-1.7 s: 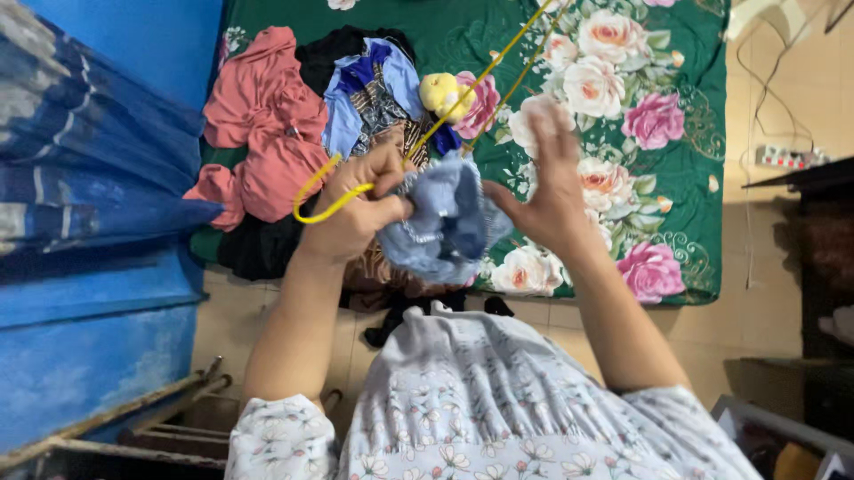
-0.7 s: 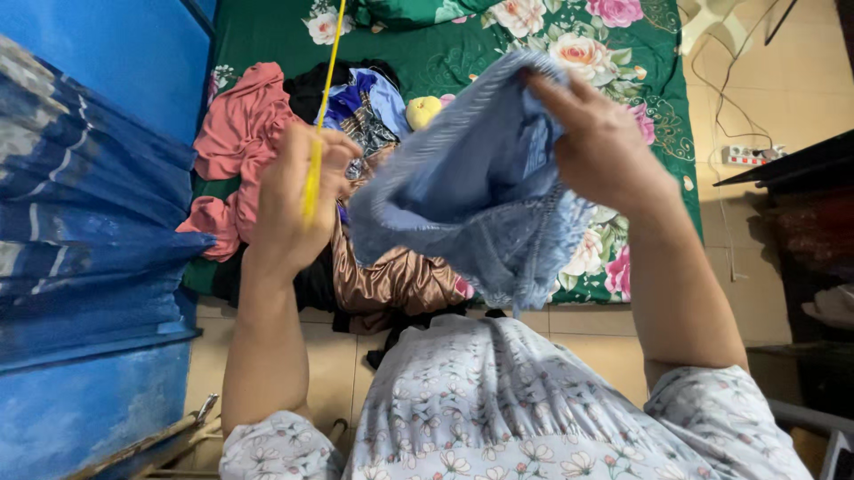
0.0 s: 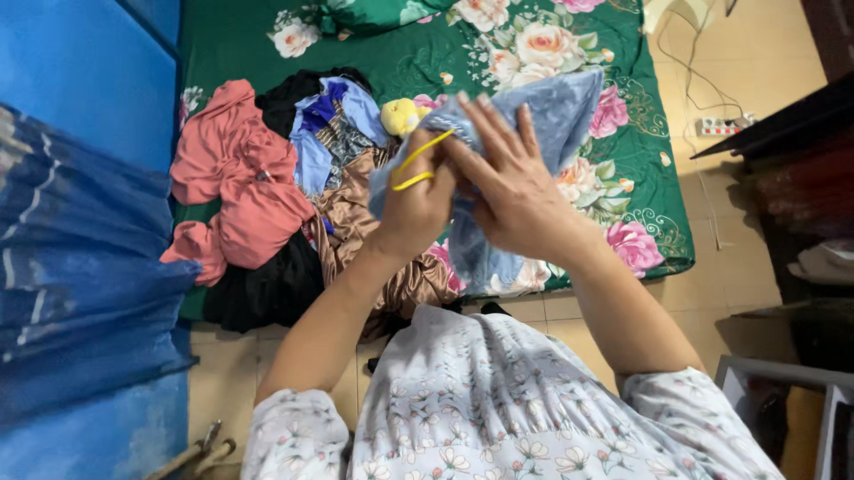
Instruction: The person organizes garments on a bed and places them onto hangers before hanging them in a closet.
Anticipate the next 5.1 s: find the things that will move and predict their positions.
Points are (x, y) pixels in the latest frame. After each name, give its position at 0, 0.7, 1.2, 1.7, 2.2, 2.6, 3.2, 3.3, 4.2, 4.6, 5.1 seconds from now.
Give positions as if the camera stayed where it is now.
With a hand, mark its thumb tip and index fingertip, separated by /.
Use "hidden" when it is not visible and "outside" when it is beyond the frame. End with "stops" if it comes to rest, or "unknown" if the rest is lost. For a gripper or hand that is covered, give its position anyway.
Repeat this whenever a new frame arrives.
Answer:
light blue lace blouse: (534, 147) (514, 229) (603, 256) (752, 306) (853, 316) outside outside outside outside outside outside
yellow wire hanger: (434, 157) (457, 167) (634, 159) outside outside outside outside outside outside outside outside
left hand: (450, 155)/(444, 153) (484, 176)/(462, 136) (476, 189)/(472, 170) (567, 195)/(581, 186) (776, 231)/(800, 201) (804, 172)/(821, 169) outside outside outside outside outside
right hand: (487, 193)/(450, 142) (545, 175)/(547, 151) (747, 171)/(748, 145) outside outside outside outside outside outside outside outside

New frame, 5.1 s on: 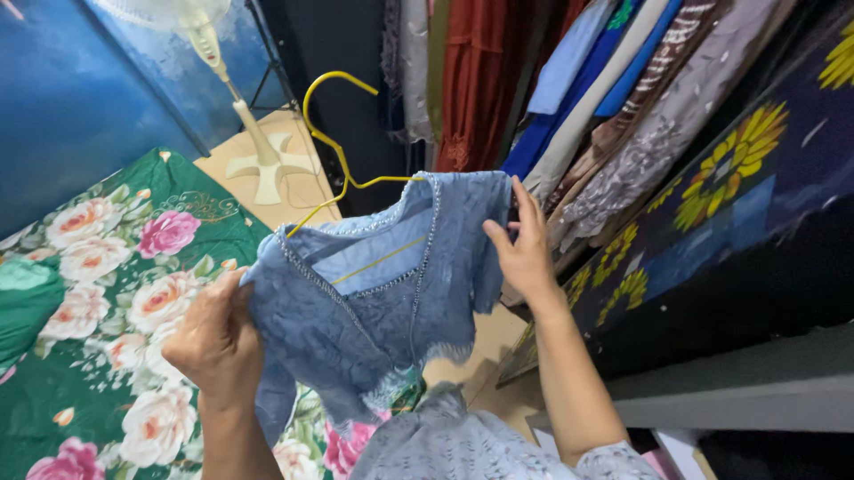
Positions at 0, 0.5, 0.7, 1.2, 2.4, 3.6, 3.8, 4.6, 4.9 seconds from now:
light blue lace blouse: (374, 307) (405, 165) (399, 109) (381, 7) outside outside outside outside outside
yellow wire hanger: (350, 187) (417, 17) outside outside outside outside outside outside outside
left hand: (236, 285)/(235, 275) (299, 115)/(308, 99) (309, 63)/(316, 45) outside outside outside outside outside (518, 12)/(537, 4)
right hand: (488, 224)/(513, 181) (528, 204)/(554, 173) (528, 141)/(556, 109) outside outside outside outside (522, 33)/outside (528, 53)/(567, 17)

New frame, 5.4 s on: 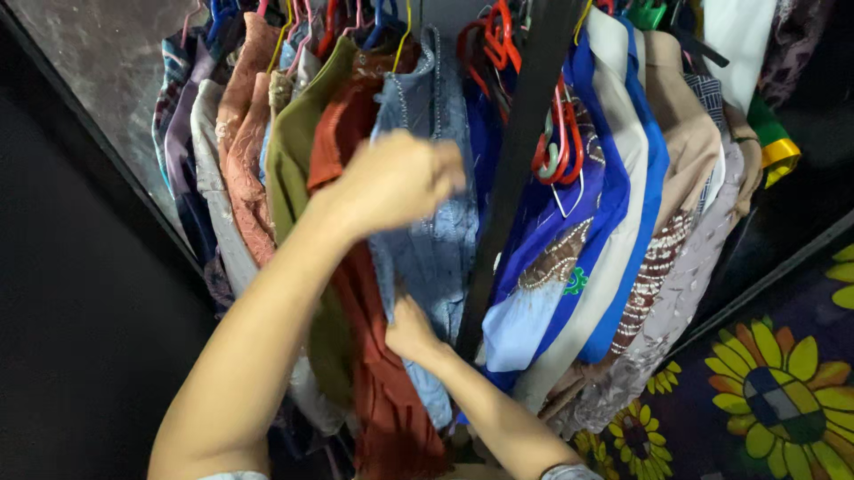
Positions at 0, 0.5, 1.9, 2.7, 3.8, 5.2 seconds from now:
light blue lace blouse: (427, 233) (425, 222) (423, 237) (418, 238) (429, 214) hidden
yellow wire hanger: (404, 40) (391, 25) (411, 47) (411, 47) hidden hidden
left hand: (433, 191)/(439, 185) (383, 95)/(376, 52) (389, 318)/(384, 303) (383, 378)/(376, 365) (344, 463)/(337, 446) outside
right hand: (382, 317)/(385, 281) (398, 330)/(395, 292) (422, 339)/(419, 335) (399, 392)/(395, 387) (399, 468)/(396, 466) outside

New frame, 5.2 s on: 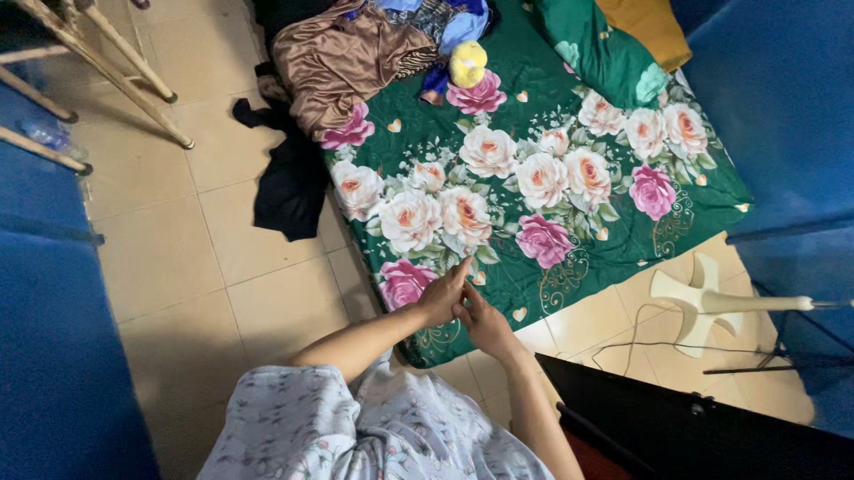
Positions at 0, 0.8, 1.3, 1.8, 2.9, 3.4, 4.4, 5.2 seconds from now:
left hand: (460, 302)/(469, 255) (498, 281)/(512, 262) outside outside outside outside unknown
right hand: (456, 309)/(463, 283) (578, 342)/(596, 319) outside outside outside outside outside outside

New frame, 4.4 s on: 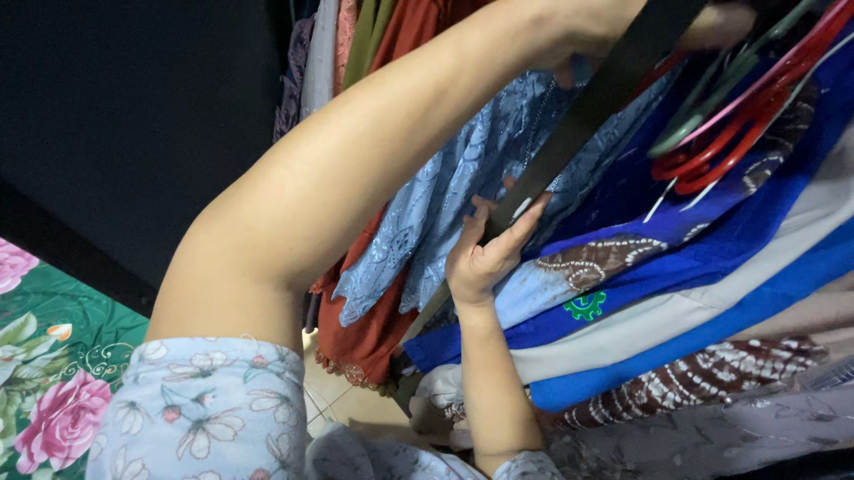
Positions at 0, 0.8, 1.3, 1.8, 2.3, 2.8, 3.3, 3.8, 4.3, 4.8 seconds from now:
red plastic hanger: (660, 69) (589, 43) (613, 20) (450, 143) (146, 373) outside hidden hidden hidden outside
left hand: (687, 48)/(661, 49) (617, 22)/(621, 12) (594, 2)/(588, 16) unknown
right hand: (484, 206)/(549, 192) (486, 206)/(551, 193) (483, 205)/(551, 193) (487, 205)/(553, 195) (276, 271)/(281, 230) outside unknown

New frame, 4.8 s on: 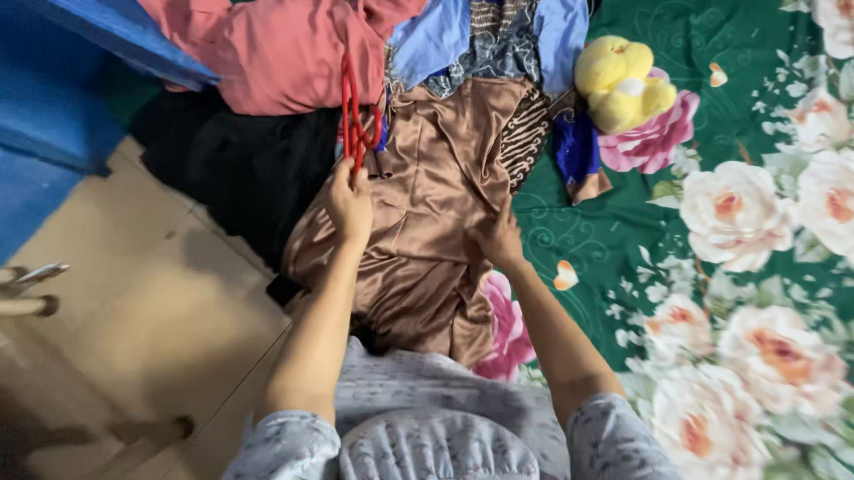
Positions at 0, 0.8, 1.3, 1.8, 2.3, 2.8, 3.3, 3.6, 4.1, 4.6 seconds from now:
red plastic hanger: (354, 120) (405, 169) (366, 174) (416, 190) (424, 233) stops
blue and brown satin dress: (447, 153) (471, 265) (443, 273) (454, 283) (462, 307) (465, 309) (464, 308) (466, 308) (469, 298) (462, 291)
left hand: (363, 172)/(353, 159) (441, 193)/(416, 162) (375, 188)/(376, 162) (417, 185)/(422, 175) (526, 263)/(514, 249) (529, 249)/(514, 241) (521, 249)/(510, 251) (506, 267)/(496, 273) (461, 315)/(452, 308) (446, 179)/(446, 169)
right hand: (476, 235)/(504, 200) (532, 274)/(547, 253) (488, 340)/(492, 338) (536, 248)/(546, 239) (540, 244)/(542, 248) (533, 236)/(533, 240) (523, 235)/(521, 240) (554, 228)/(551, 229) (695, 231)/(692, 245) (553, 292)/(565, 280)

